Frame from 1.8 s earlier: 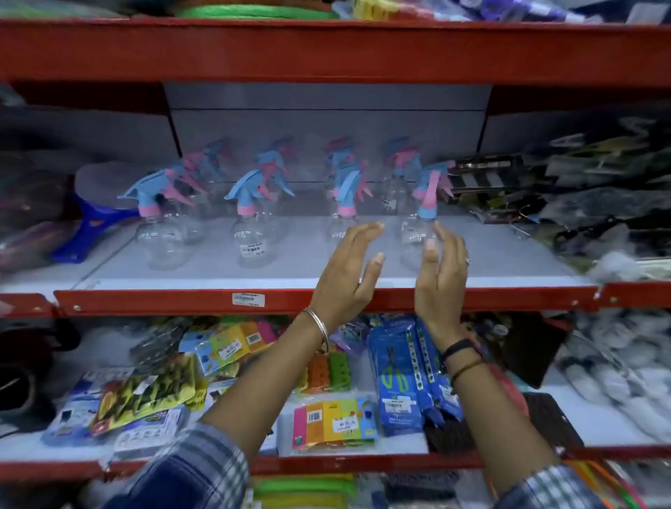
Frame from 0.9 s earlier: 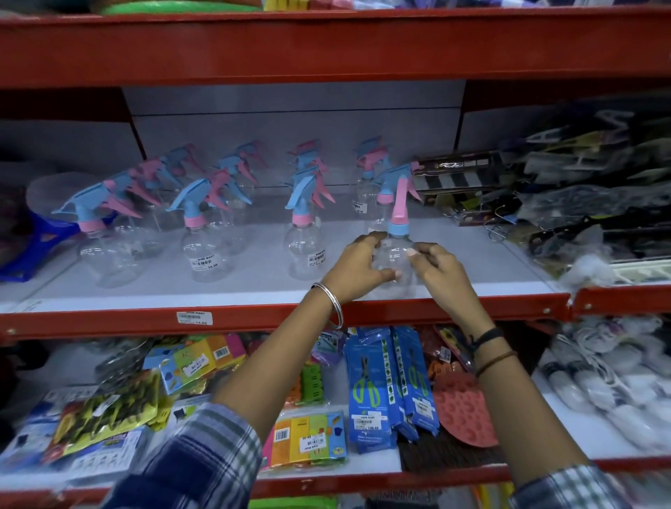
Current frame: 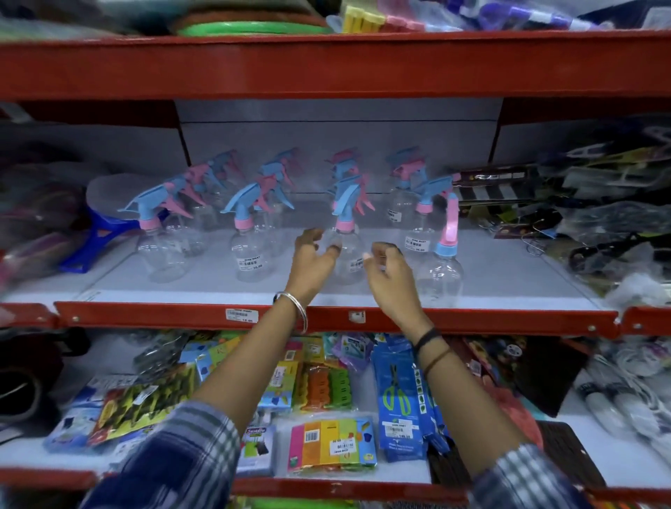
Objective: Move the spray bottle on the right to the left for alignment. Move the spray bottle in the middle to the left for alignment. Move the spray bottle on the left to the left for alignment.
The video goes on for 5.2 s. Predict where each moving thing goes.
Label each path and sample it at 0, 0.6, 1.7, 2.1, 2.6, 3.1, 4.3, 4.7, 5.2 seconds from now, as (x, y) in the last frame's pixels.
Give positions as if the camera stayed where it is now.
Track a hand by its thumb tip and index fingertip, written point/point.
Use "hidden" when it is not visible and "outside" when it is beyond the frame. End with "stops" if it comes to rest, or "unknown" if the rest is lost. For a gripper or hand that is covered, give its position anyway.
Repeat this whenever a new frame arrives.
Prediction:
clear spray bottle with blue head: (345, 234) (346, 246) (343, 257) stops
clear spray bottle with blue head: (246, 233) (246, 233) (246, 233) (243, 239) (237, 256) stops
clear spray bottle with blue head: (155, 233) (155, 233) (155, 233) (155, 233) (155, 233) (155, 233) (133, 255) stops
left hand: (339, 240)/(325, 229) (341, 264)/(335, 238) (235, 246)/(221, 227) (236, 264)/(234, 231) (227, 284)/(227, 248) (128, 249)/(118, 233) (105, 263)/(114, 247) (84, 252)/(116, 251) (92, 270)/(112, 256)
right hand: (366, 254)/(369, 245) (353, 254)/(361, 244) (253, 240)/(264, 238) (246, 246)/(259, 241) (240, 264)/(252, 259) (143, 262)/(158, 257) (136, 253)/(145, 249) (142, 255)/(140, 270) (150, 257)/(143, 258)

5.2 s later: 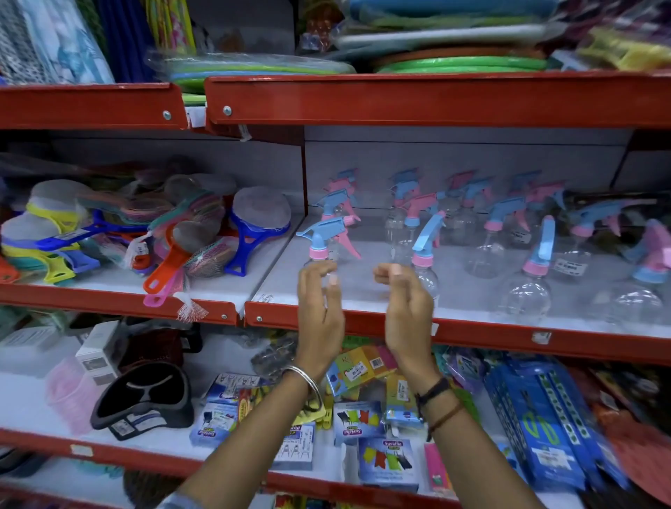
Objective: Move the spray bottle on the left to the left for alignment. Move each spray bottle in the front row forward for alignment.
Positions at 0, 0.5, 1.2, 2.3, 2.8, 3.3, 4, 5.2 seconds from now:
clear spray bottle with blue head: (533, 276) (533, 276) (533, 276) (534, 277) (540, 279) (545, 279) (562, 281) (562, 281)
left hand: (336, 276)/(341, 264) (411, 273)/(416, 268) (415, 260)/(413, 263) (535, 294)/(527, 283) (530, 268)/(518, 271) (538, 271)/(524, 273) outside outside/(664, 291)
right hand: (398, 267)/(375, 267) (468, 262)/(433, 270) (467, 270)/(440, 286) (599, 266)/(546, 270) (613, 275)/(550, 278) (602, 279)/(553, 296) outside/(653, 288) outside

